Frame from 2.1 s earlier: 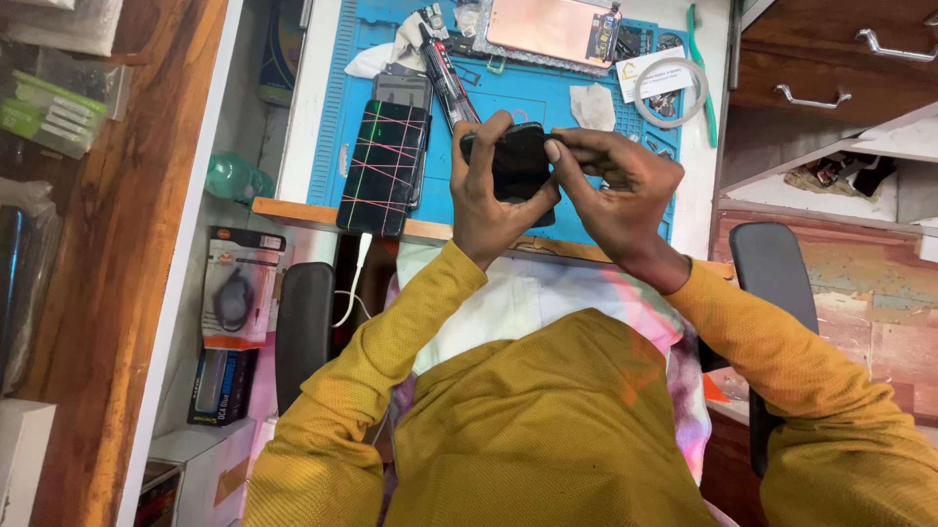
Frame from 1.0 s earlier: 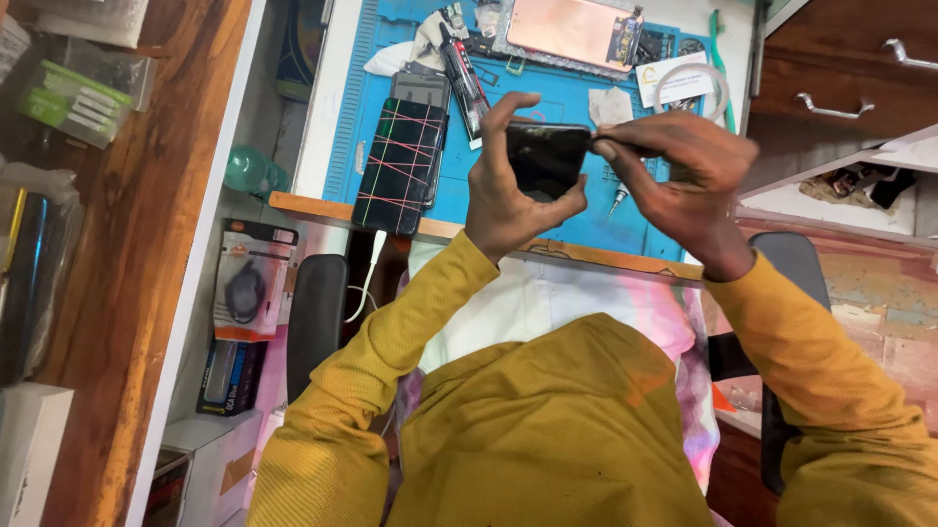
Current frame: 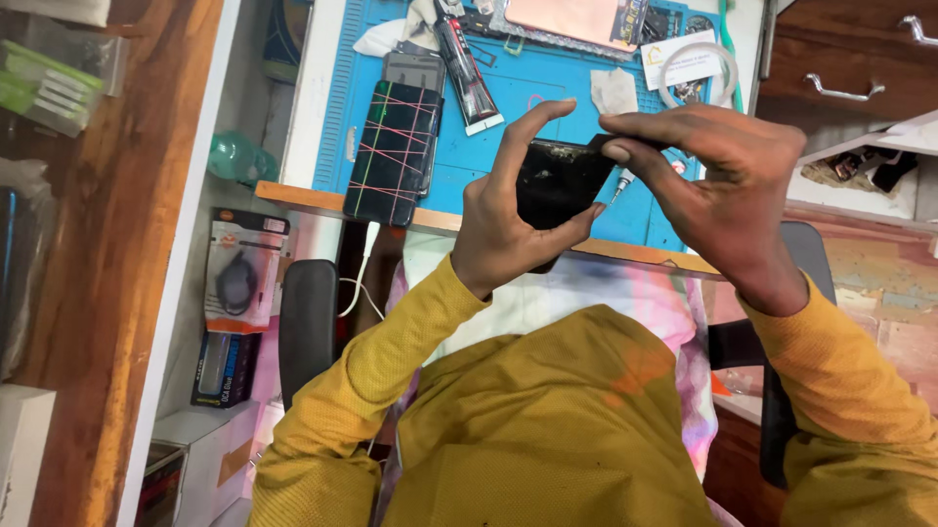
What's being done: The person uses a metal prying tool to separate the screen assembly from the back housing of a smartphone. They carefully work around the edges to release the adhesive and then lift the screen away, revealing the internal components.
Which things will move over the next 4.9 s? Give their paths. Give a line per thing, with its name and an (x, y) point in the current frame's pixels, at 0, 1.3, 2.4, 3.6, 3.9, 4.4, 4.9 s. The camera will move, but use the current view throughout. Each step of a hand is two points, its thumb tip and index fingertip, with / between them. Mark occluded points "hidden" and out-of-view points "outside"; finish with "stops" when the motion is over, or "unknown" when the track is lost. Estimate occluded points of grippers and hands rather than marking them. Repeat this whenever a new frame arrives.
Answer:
black smartphone: (558, 187) (591, 181) (623, 119) (606, 122) stops
small metal prying blade: (601, 143) (633, 154) (656, 94) (666, 105) stops
left hand: (603, 213)/(561, 107) (610, 209)/(604, 127) (643, 149)/(624, 61) (636, 145)/(597, 84) (635, 140)/(597, 85) (635, 138)/(595, 86) (631, 143)/(602, 60)
right hand: (616, 144)/(618, 118) (633, 154)/(628, 134) (668, 104)/(663, 85) (679, 99)/(685, 81) (672, 106)/(673, 92) (667, 110)/(673, 94) (663, 118)/(654, 102)

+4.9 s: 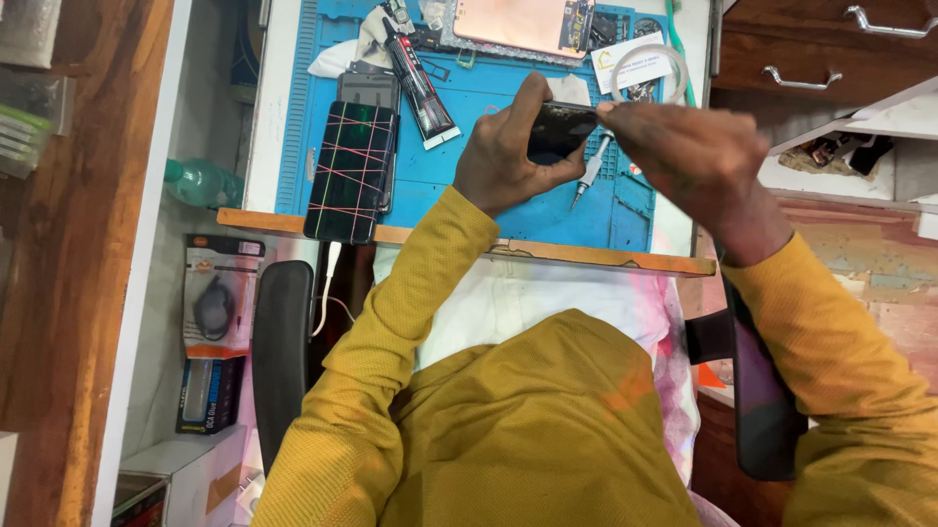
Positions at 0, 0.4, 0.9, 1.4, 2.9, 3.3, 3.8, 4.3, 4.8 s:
black smartphone: (560, 130) (565, 134) (570, 133) (573, 128) (543, 150) (540, 155) (544, 144) (548, 131) (555, 118)
small metal prying blade: (601, 116) (602, 121) (610, 124) (596, 110) (569, 133) (565, 144) (566, 139) (584, 127) (589, 111)
left hand: (584, 149)/(546, 73) (590, 158)/(562, 84) (595, 157)/(563, 86) (584, 137)/(577, 100) (567, 157)/(557, 107) (564, 159)/(556, 117) (568, 156)/(559, 104) (579, 142)/(554, 101) (580, 130)/(553, 73)
right hand: (606, 125)/(594, 111) (622, 130)/(614, 113) (625, 114)/(619, 109) (621, 115)/(608, 96) (582, 138)/(588, 120) (574, 157)/(581, 143) (583, 152)/(579, 134) (586, 141)/(600, 125) (591, 124)/(602, 111)

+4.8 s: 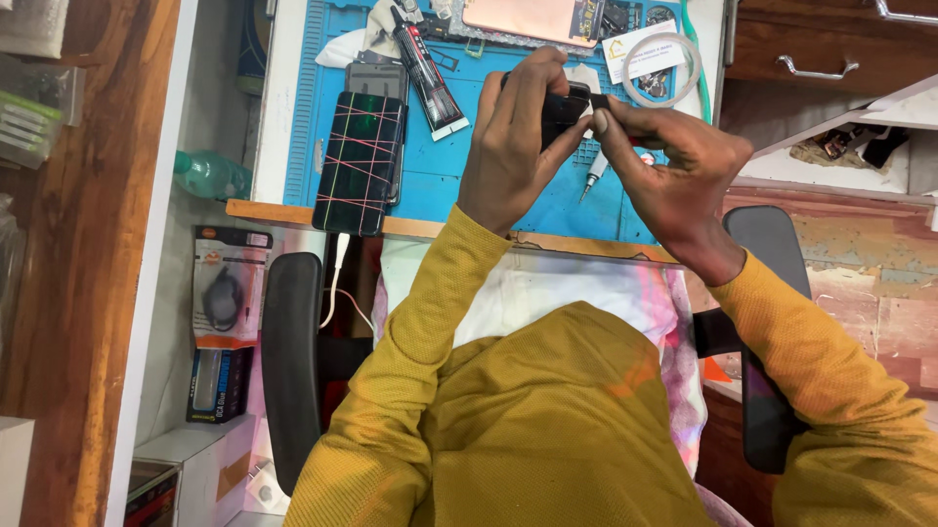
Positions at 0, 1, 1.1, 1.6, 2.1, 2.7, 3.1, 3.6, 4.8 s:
black smartphone: (563, 110) (563, 114) (562, 113) (561, 123) (563, 128) (554, 128) (552, 130) (552, 128) (547, 138)
small metal prying blade: (598, 102) (596, 96) (595, 96) (594, 101) (595, 107) (605, 113) (593, 110) (587, 113) (579, 119)
left hand: (589, 121)/(562, 63) (586, 120)/(562, 90) (585, 117)/(559, 91) (588, 123)/(562, 101) (590, 130)/(565, 103) (582, 131)/(553, 102) (578, 130)/(550, 101) (580, 133)/(550, 105) (574, 144)/(545, 111)
right hand: (601, 116)/(612, 102) (612, 101)/(614, 89) (611, 107)/(613, 92) (611, 105)/(609, 88) (610, 114)/(606, 91) (621, 114)/(620, 96) (602, 113)/(610, 96) (592, 119)/(599, 109) (597, 127)/(596, 110)

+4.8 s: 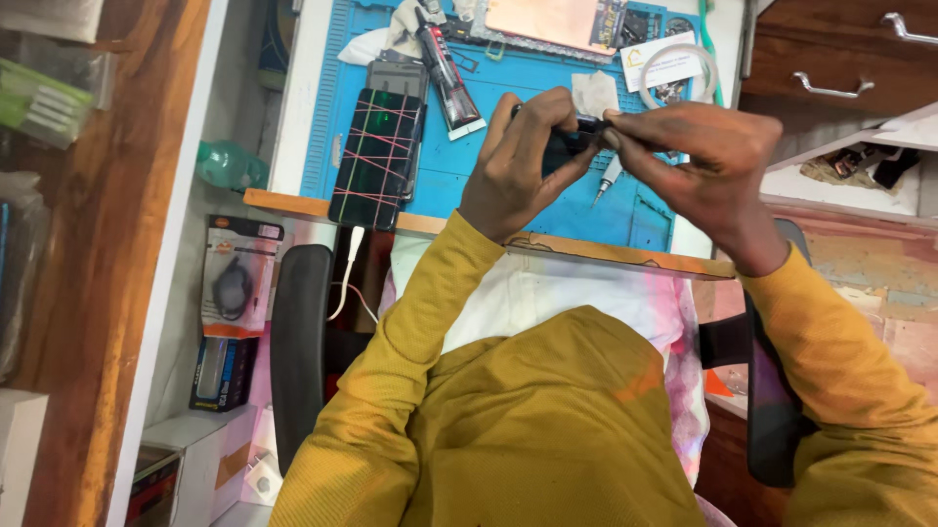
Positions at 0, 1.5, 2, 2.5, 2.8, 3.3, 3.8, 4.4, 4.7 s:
black smartphone: (567, 143) (559, 155) (559, 158) (551, 145) (544, 146) (547, 153) stops
left hand: (594, 150)/(568, 117) (576, 128)/(564, 108) (557, 126)/(562, 109) (592, 163)/(545, 94) (592, 158)/(526, 76) (592, 165)/(531, 79) (601, 180)/(536, 82) (605, 184)/(542, 84) (597, 170)/(539, 88)
right hand: (618, 134)/(619, 118) (609, 126)/(606, 109) (592, 155)/(594, 119) (582, 146)/(589, 122) (576, 150)/(582, 122) (580, 153)/(581, 135) (586, 163)/(585, 144) (584, 169)/(586, 151) (585, 160)/(588, 141)

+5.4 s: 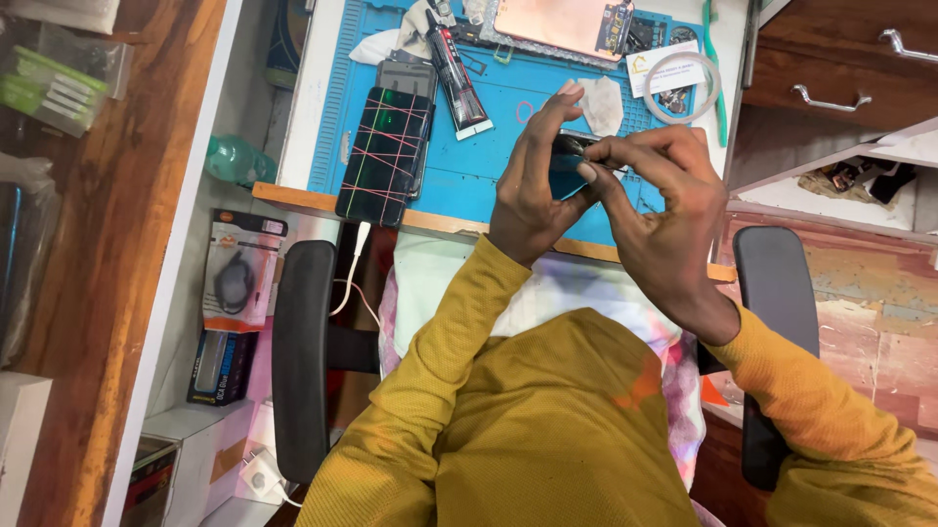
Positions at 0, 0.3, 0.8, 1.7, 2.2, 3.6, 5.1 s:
black smartphone: (570, 164) (570, 162) (571, 162) (581, 166) (565, 170) (578, 170) (522, 144)
thin shiny screen film: hidden hidden hidden hidden hidden (592, 169) (553, 225)
left hand: (617, 177)/(568, 97) (616, 179)/(571, 97) (617, 182)/(570, 99) (625, 180)/(590, 99) (563, 135)/(619, 121) (568, 141)/(635, 135) (483, 76)/(562, 90)
right hand: (584, 169)/(593, 147) (589, 163)/(600, 149) (593, 169)/(585, 143) (607, 166)/(606, 146) (593, 159)/(612, 148) (594, 177)/(603, 177) (595, 253)/(597, 258)

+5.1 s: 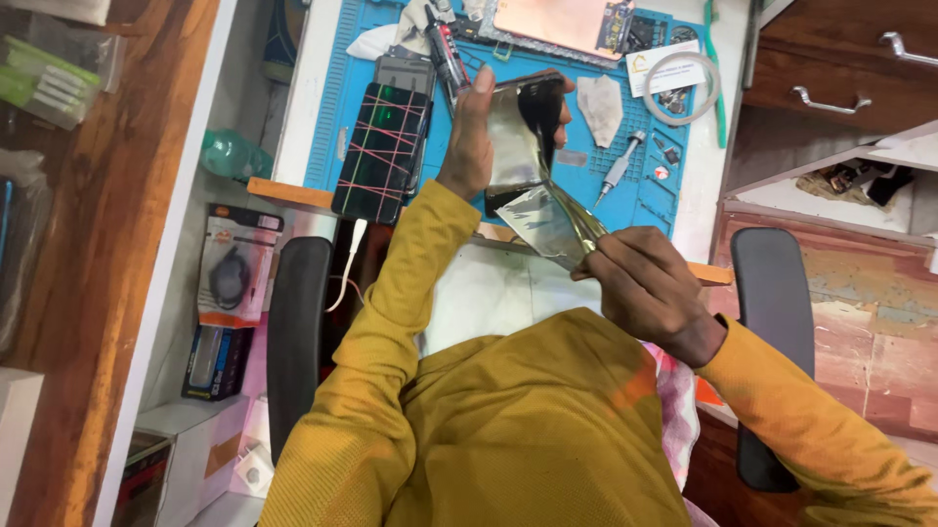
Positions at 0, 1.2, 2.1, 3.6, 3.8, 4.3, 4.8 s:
black smartphone: (520, 143) (486, 175) (481, 184) (597, 189) (581, 156) (582, 171) (580, 178)
thin shiny screen film: (550, 224) (721, 110) (824, 271) hidden hidden hidden hidden
left hand: (482, 74)/(560, 90) (425, 106)/(507, 100) (429, 115)/(506, 110) (539, 86)/(646, 103) (531, 53)/(583, 46) (553, 116)/(548, 94) (538, 133)/(547, 101)
right hand: (591, 252)/(593, 258) (750, 131)/(749, 128) (886, 300)/(904, 307) (700, 195)/(693, 140) (582, 209)/(561, 203) (584, 225)/(561, 206) (580, 237)/(565, 229)

